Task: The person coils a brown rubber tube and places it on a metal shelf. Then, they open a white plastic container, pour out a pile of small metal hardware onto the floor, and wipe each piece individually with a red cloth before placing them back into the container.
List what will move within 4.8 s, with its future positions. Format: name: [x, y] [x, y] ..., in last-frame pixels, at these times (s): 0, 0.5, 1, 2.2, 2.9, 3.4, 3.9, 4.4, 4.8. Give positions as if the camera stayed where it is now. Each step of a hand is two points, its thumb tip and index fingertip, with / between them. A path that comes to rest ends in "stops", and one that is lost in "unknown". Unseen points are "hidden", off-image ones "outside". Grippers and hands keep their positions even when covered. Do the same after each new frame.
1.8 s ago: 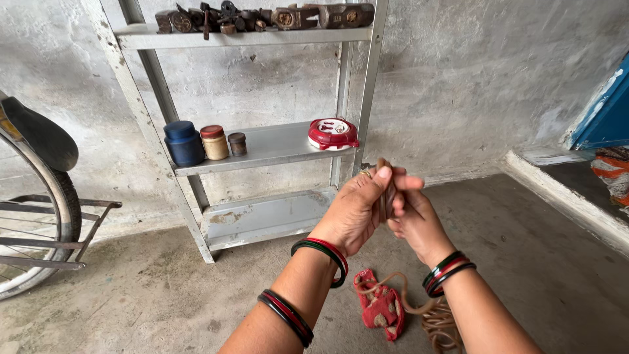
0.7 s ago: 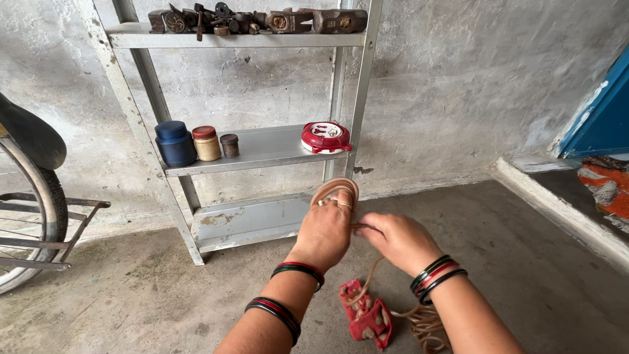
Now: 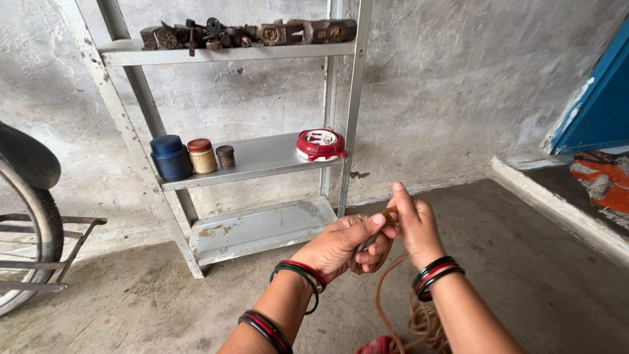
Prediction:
brown rubber tube: [371, 241] [367, 207] [319, 177] [373, 231] [364, 203] [324, 188] [364, 226] [376, 243] [375, 217]
left hand: [380, 214]/[392, 239] [354, 175]/[371, 181] [341, 171]/[334, 172] [364, 190]/[384, 229] [362, 176]/[373, 193] [354, 194]/[332, 187] [369, 220]/[359, 237] [381, 212]/[381, 257] [351, 173]/[386, 209]
right hand: [399, 186]/[391, 217] [381, 193]/[376, 222] [351, 218]/[354, 246] [400, 186]/[381, 215] [380, 190]/[359, 221] [338, 243]/[337, 242] [375, 218]/[373, 210] [392, 220]/[374, 206] [374, 210]/[367, 211]

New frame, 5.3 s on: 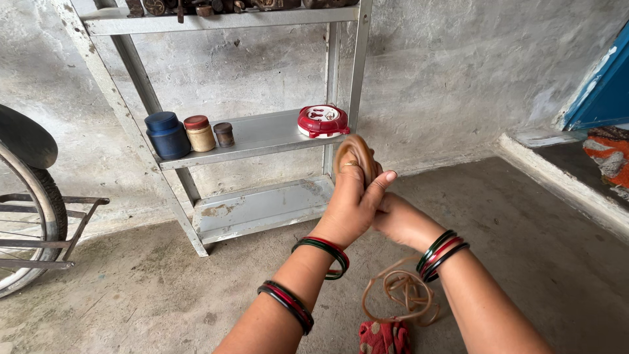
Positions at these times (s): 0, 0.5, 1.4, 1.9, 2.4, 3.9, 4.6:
brown rubber tube: [355, 165] [333, 187] [385, 212] [411, 229] [428, 255] [327, 185] [378, 207]
left hand: [395, 173]/[372, 155] [361, 194]/[339, 190] [380, 164]/[396, 209] [434, 189]/[429, 217] [468, 262]/[450, 264] [352, 199]/[331, 188] [401, 204]/[382, 222]
right hand: [366, 214]/[370, 221] [367, 219]/[371, 214] [394, 184]/[387, 177] [405, 192]/[409, 189] [500, 146]/[496, 137] [376, 210]/[368, 197] [389, 197]/[383, 189]

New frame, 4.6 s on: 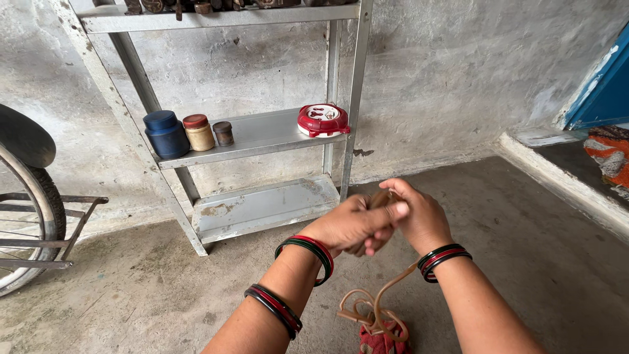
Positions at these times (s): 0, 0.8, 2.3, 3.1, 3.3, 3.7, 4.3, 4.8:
brown rubber tube: [378, 208] [350, 176] [365, 218] [351, 169] [338, 165] [325, 184] [376, 225] [376, 233]
left hand: [402, 206]/[382, 224] [340, 140]/[356, 160] [392, 205]/[380, 224] [369, 151]/[372, 161] [373, 162]/[359, 163] [365, 188]/[331, 185] [383, 206]/[379, 237] [392, 203]/[391, 239]
right hand: [389, 198]/[383, 190] [347, 210]/[363, 220] [386, 195]/[379, 183] [347, 223]/[355, 226] [346, 228]/[349, 235] [364, 216]/[365, 212] [387, 208]/[379, 187] [393, 193]/[381, 191]

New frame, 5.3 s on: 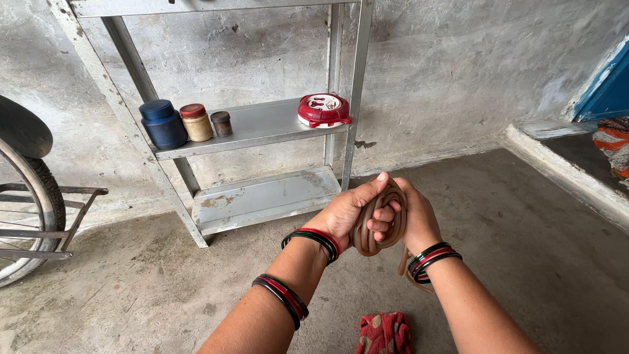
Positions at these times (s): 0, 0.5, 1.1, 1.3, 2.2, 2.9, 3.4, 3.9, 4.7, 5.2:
brown rubber tube: [379, 217] [372, 206] [347, 181] [338, 172] [326, 194] [375, 213] [364, 192] [339, 178] [324, 164] [303, 172]
left hand: [384, 172]/[394, 209] [363, 158]/[379, 190] [321, 139]/[348, 156] [346, 144]/[343, 157] [366, 192]/[331, 194] [391, 185]/[392, 213] [349, 136]/[371, 168] [328, 139]/[341, 160] [363, 175]/[333, 167] [337, 177]/[314, 177]
right hand: [399, 183]/[383, 193] [369, 198]/[369, 193] [348, 222]/[359, 229] [348, 226]/[353, 233] [363, 221]/[366, 214] [388, 178]/[380, 188] [362, 202]/[359, 189] [342, 215]/[344, 224] [338, 226]/[345, 228] [360, 212]/[368, 208]

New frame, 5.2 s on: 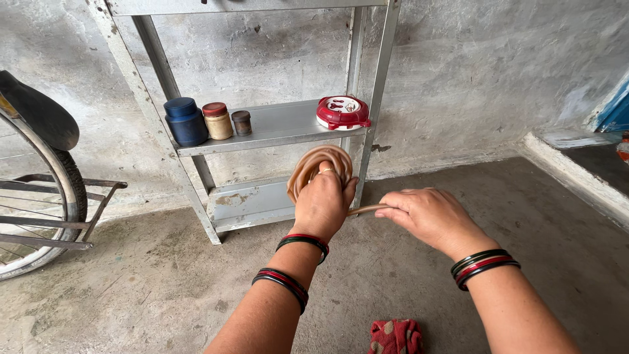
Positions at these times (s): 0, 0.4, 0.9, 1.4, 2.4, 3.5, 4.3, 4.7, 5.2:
brown rubber tube: [321, 174] [350, 198] [373, 215] [377, 188] [350, 182] [368, 189] [373, 182] [362, 181] [360, 187]
left hand: [356, 180]/[332, 180] [391, 197]/[372, 203] [387, 232]/[389, 228] [372, 165]/[389, 176] [369, 167]/[377, 170] [372, 161]/[383, 170] [361, 152]/[383, 161] [357, 168]/[357, 169] [359, 175]/[350, 162]
right hand: [379, 217]/[386, 214] [397, 209]/[411, 203] [410, 193]/[412, 192] [415, 180]/[396, 182] [386, 188]/[374, 189] [398, 185]/[389, 187] [412, 173]/[382, 171] [378, 175]/[369, 165] [369, 192]/[364, 176]

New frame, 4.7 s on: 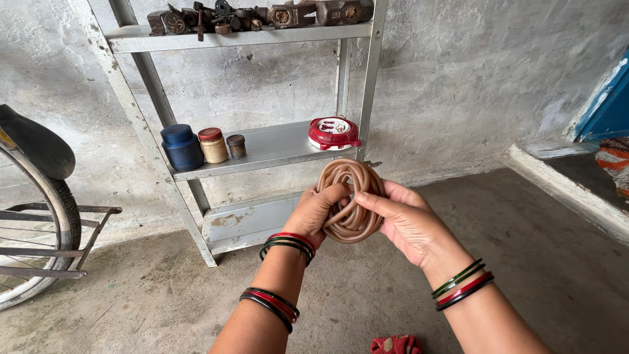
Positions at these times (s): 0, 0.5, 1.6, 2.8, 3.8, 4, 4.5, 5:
brown rubber tube: [350, 200] [349, 205] [384, 216] [373, 212] [396, 271] [381, 255] [355, 230] [352, 219]
left hand: [345, 188]/[345, 189] [348, 194]/[340, 182] [384, 226]/[364, 213] [374, 184]/[366, 191] [426, 241]/[403, 260] [400, 229]/[377, 239] [367, 208]/[342, 217] [365, 201]/[353, 198]
right hand: [364, 194]/[356, 185] [357, 210]/[353, 195] [385, 217]/[392, 205] [393, 212]/[374, 208] [440, 213]/[448, 244] [425, 214]/[439, 241] [370, 226]/[379, 233] [368, 219]/[375, 219]

